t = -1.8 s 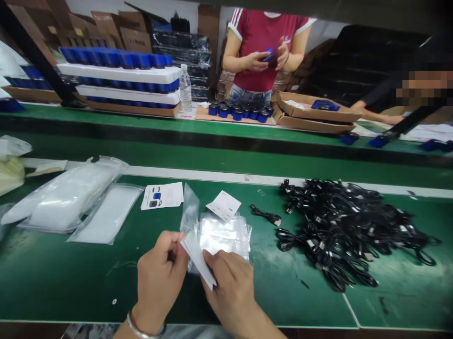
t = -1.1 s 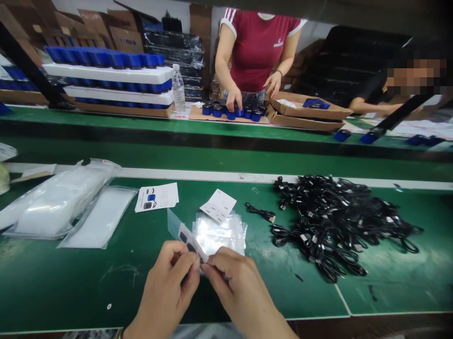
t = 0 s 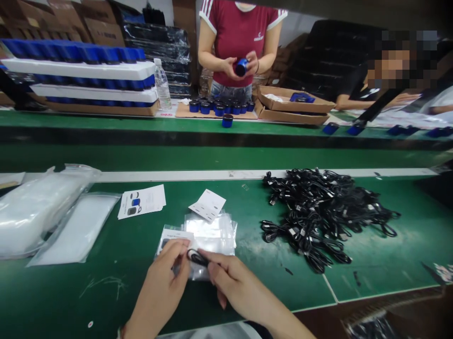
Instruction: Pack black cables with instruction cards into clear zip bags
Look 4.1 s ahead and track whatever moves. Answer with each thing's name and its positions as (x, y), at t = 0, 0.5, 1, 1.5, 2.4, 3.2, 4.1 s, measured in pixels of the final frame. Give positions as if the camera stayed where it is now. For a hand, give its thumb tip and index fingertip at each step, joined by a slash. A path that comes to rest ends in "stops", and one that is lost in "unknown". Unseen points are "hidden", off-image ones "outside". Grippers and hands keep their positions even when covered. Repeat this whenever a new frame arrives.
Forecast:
clear zip bag: (174, 243) (174, 245) (179, 244) (177, 250) (192, 278) (200, 282) (201, 285)
white instruction card: (174, 240) (172, 242) (176, 241) (176, 248) (190, 278) (204, 290) (204, 291)
coiled black cable: (199, 258) (199, 258) (193, 258) (183, 255) (187, 276) (194, 285) (193, 287)
left hand: (186, 255)/(192, 255) (188, 269)/(193, 271) (187, 275)/(195, 279) (185, 271)/(192, 275) (199, 290)/(193, 261) (179, 252)/(182, 258) (186, 258)/(188, 269)
right hand: (208, 267)/(192, 265) (202, 269)/(191, 269) (202, 267)/(197, 272) (206, 263)/(191, 260) (195, 280)/(207, 284) (208, 258)/(214, 268) (209, 256)/(209, 268)

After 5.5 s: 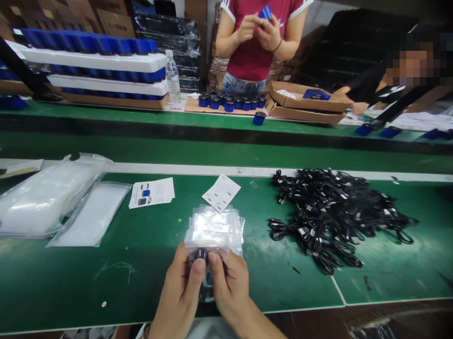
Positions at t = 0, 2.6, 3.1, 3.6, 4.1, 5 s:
clear zip bag: hidden (212, 239) (214, 236) (189, 241) (198, 256) (209, 252)
left hand: (202, 257)/(204, 249) (184, 289)/(189, 278) (209, 247)/(207, 230) (206, 261)/(206, 250) (205, 264)/(210, 258) (202, 259)/(199, 276)
right hand: (210, 256)/(201, 269) (221, 247)/(229, 221) (226, 240)/(229, 233) (211, 249)/(214, 258) (206, 254)/(202, 264) (225, 251)/(221, 258)

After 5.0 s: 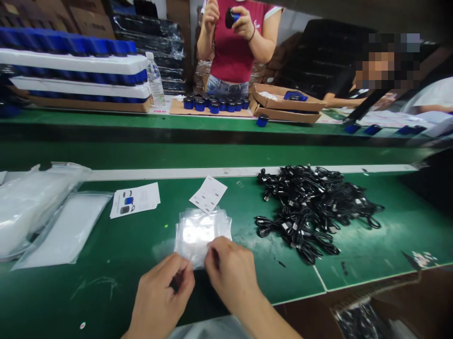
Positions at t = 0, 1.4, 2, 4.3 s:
clear zip bag: (197, 256) (156, 213) (168, 215) (177, 238)
white instruction card: (208, 194) (175, 260) (181, 268) (178, 234)
left hand: (188, 265)/(185, 283) (148, 234)/(148, 245) (161, 244)/(163, 251) (196, 254)/(194, 253)
right hand: (212, 254)/(208, 262) (173, 272)/(183, 238) (190, 272)/(178, 267) (255, 229)/(245, 221)

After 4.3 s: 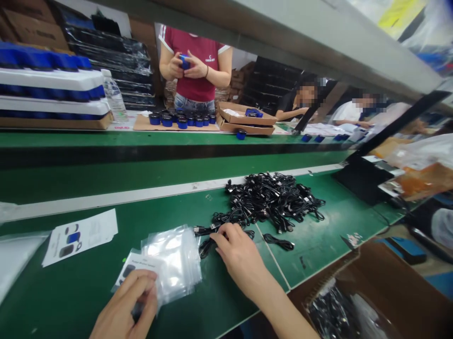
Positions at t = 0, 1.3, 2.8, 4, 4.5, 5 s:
clear zip bag: (137, 273) (139, 265) (146, 301) (149, 316) (152, 318) (147, 326)
white instruction card: (136, 269) (135, 258) (140, 298) (149, 325) (155, 327) outside
coiled black cable: (208, 247) (171, 282) (155, 304) (144, 325) (152, 323) outside
left hand: (158, 289)/(157, 287) (151, 292)/(157, 291) (165, 320)/(160, 308) (133, 296)/(137, 314) (148, 296)/(157, 300) (138, 309)/(149, 320)
right hand: (221, 244)/(211, 238) (167, 282)/(176, 295) (163, 291)/(166, 306) (169, 288)/(169, 303) (164, 287)/(165, 299) (150, 304)/(141, 334)

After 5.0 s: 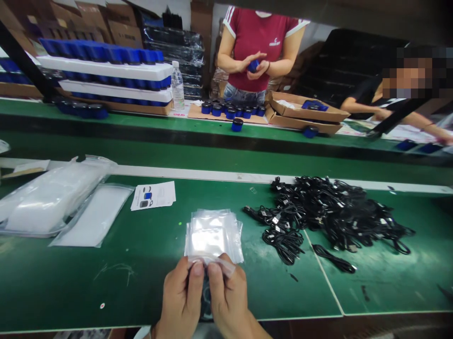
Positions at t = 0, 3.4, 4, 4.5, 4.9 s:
left hand: (200, 262)/(206, 274) outside/(250, 337) (191, 264)/(191, 227) (181, 244)/(177, 225) (188, 239)/(181, 223)
right hand: (209, 262)/(200, 282) (223, 279)/(211, 263) (207, 238)/(198, 221) (154, 204)/(154, 186) (159, 206)/(160, 191)

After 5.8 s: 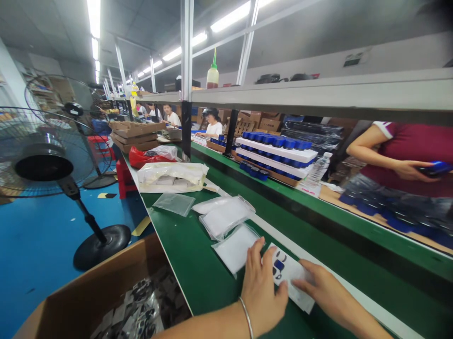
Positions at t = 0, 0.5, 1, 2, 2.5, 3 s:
stack of instruction cards: (290, 276) (279, 271) (279, 271) outside outside outside
left hand: (284, 289)/(277, 252) (290, 299)/(279, 274) (277, 285)/(275, 252) (287, 336)/(280, 334) outside outside
right hand: (293, 277)/(292, 275) (287, 275)/(279, 257) (290, 276)/(281, 260) outside outside outside

